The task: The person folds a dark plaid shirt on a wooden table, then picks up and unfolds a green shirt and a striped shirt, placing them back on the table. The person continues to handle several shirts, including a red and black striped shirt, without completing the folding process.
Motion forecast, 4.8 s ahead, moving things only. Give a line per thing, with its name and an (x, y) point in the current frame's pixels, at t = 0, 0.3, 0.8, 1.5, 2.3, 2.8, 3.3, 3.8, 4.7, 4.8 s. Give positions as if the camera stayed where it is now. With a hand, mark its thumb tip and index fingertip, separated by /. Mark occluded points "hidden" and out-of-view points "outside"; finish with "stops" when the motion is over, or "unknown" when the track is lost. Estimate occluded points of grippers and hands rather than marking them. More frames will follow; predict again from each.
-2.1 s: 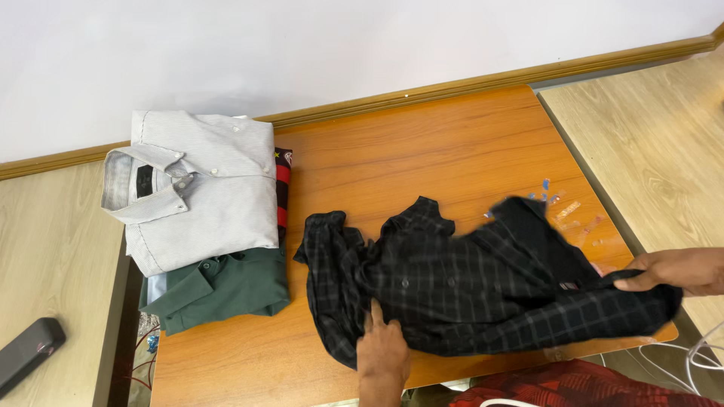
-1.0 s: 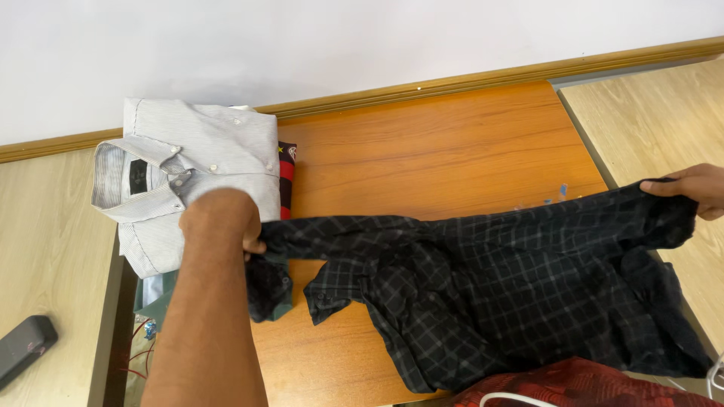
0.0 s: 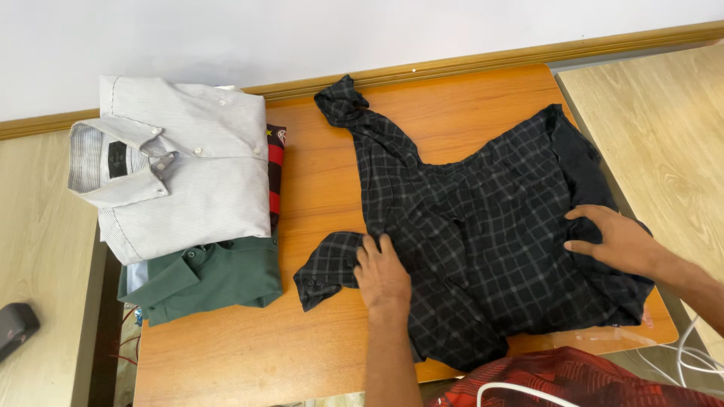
dark plaid shirt: (486, 243) (484, 240) (487, 237) (486, 246) (476, 246) (465, 248) (472, 286) (470, 267) (479, 235) (480, 229)
left hand: (390, 265)/(379, 232) (359, 289)/(357, 273) (376, 333)/(381, 357) (356, 234)/(353, 237) (351, 251)/(297, 266) (377, 322)/(357, 311) (339, 315)/(310, 301) (346, 208)/(333, 192) (324, 147)/(312, 148) (325, 136)/(318, 139)
right hand: (568, 247)/(569, 215) (546, 283)/(530, 240) (547, 282)/(531, 239) (553, 286)/(552, 231) (586, 251)/(603, 237) (569, 294)/(586, 267) (565, 247)/(587, 252) (545, 197)/(538, 158) (571, 143)/(578, 138) (579, 131)/(581, 126)

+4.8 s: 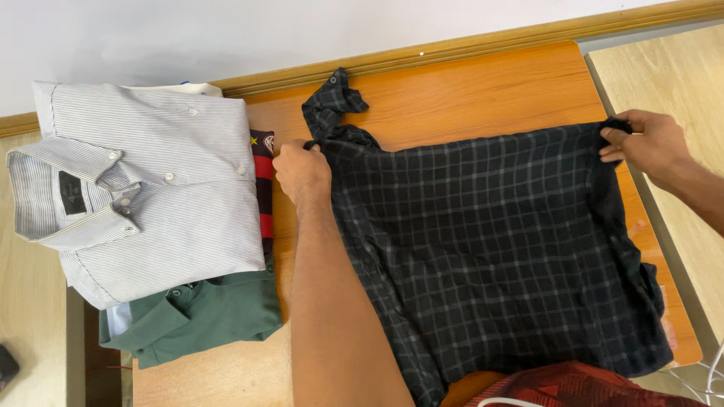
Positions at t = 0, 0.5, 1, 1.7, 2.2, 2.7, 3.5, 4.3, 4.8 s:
dark plaid shirt: (492, 249) (490, 284) (489, 297) (482, 295) (483, 289) (496, 286) (464, 312) (484, 292) (486, 297)
left hand: (316, 145)/(309, 148) (328, 260)/(326, 251) (320, 269)/(295, 253) (301, 281)/(293, 286) (343, 183)/(334, 170) (372, 168)/(362, 148) (525, 237)/(514, 228) (354, 331)/(336, 302) (336, 268)/(310, 256)
right hand: (608, 132)/(609, 126) (640, 229)/(636, 220) (603, 220)/(607, 190) (586, 250)/(605, 191) (547, 232)/(548, 192) (544, 247)/(540, 200) (548, 191)/(516, 220) (625, 237)/(641, 212) (606, 224)/(617, 185)

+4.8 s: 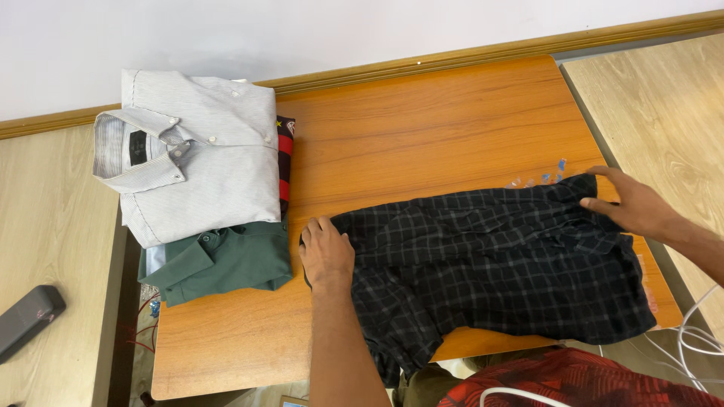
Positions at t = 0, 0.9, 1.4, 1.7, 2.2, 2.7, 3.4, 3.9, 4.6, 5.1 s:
dark plaid shirt: (477, 266) (490, 271) (480, 266) (468, 193) (448, 185) stops
left hand: (345, 234)/(324, 224) (348, 259)/(338, 243) (323, 229)/(302, 214) (310, 136)/(310, 132) (352, 195)/(333, 181) (395, 273)/(368, 271) (399, 298)/(361, 314) (421, 276)/(402, 286) (379, 239)/(385, 246) (382, 284)/(355, 285)
right hand: (584, 205)/(594, 173) (583, 241)/(596, 206) (603, 216)/(608, 207) (610, 149)/(616, 144) (589, 191)/(611, 160) (570, 246)/(572, 204) (590, 235)/(598, 216) (506, 279)/(497, 271) (502, 323)/(509, 323) (565, 264)/(569, 249)

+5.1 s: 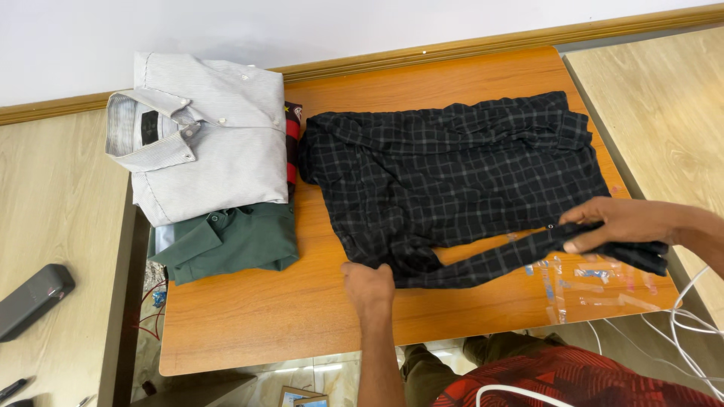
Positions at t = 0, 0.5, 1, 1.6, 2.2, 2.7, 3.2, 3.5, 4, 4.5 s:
dark plaid shirt: (452, 173) (449, 174) (443, 177) (446, 179) (463, 207) (465, 178) (464, 173) (449, 173) (464, 179) (463, 183)
left hand: (384, 268)/(357, 269) (477, 253)/(468, 214) (357, 274)/(343, 293) (363, 273)/(352, 282) (362, 304)/(346, 309) (285, 147)/(289, 152) (384, 106)/(369, 113) (507, 169)/(516, 132) (390, 222)/(365, 190) (363, 208)/(345, 197)
right hand: (564, 248)/(568, 236) (514, 220)/(486, 214) (595, 209)/(601, 200) (617, 206)/(617, 212) (660, 231)/(642, 233) (668, 161)/(660, 164) (598, 155)/(589, 158) (539, 137)/(516, 135) (597, 129)/(591, 126) (601, 208)/(608, 223)

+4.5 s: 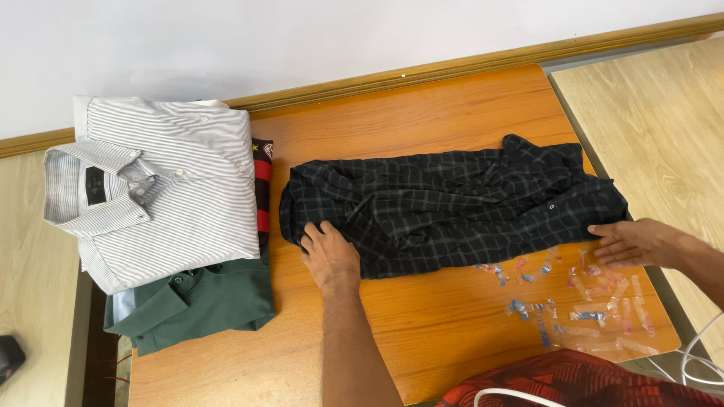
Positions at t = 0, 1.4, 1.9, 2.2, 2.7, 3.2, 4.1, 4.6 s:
dark plaid shirt: (452, 211) (483, 245) (483, 247) (488, 248) (490, 248) (489, 249) (486, 240) (483, 242)
left hand: (348, 246)/(328, 235) (356, 279)/(349, 283) (408, 246)/(389, 224) (391, 205)/(376, 190) (376, 210)/(363, 218) (347, 215)/(344, 214) (435, 288)/(432, 244) (401, 295)/(410, 254)
right hand: (595, 231)/(603, 245) (631, 255)/(621, 240) (600, 214)/(618, 177) (561, 191)/(555, 167) (575, 210)/(575, 177) (586, 207)/(603, 183) (545, 247)/(550, 199) (570, 211)/(581, 201)

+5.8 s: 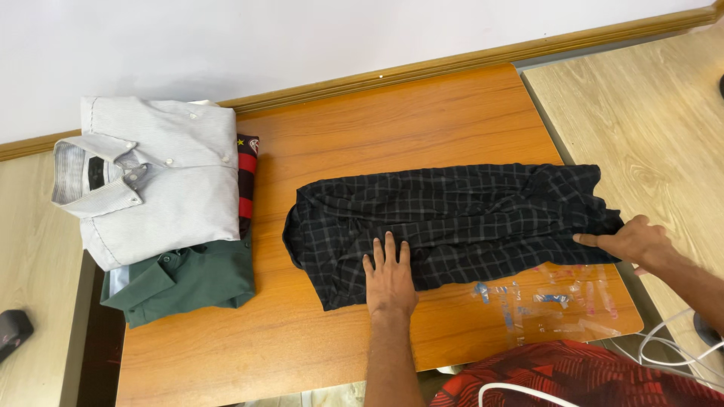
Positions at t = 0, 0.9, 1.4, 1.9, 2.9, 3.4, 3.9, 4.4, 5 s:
dark plaid shirt: (447, 228) (454, 225) (454, 225) (417, 229) (411, 232) (415, 233) (419, 237) (419, 237) (467, 228)
left hand: (396, 282)/(402, 240) (387, 290)/(401, 244) (389, 292)/(401, 246) (390, 292)/(402, 246) (461, 232)/(454, 207) (481, 229)/(492, 190) (475, 250)/(470, 207) (383, 283)/(357, 244) (379, 264)/(370, 237)
right hand: (578, 241)/(636, 240) (581, 229)/(598, 237) (598, 193)/(597, 181) (508, 233)/(511, 238) (489, 243)/(468, 209) (507, 220)/(512, 186) (501, 219)/(513, 176) (518, 227)/(524, 224) (552, 204)/(576, 192)

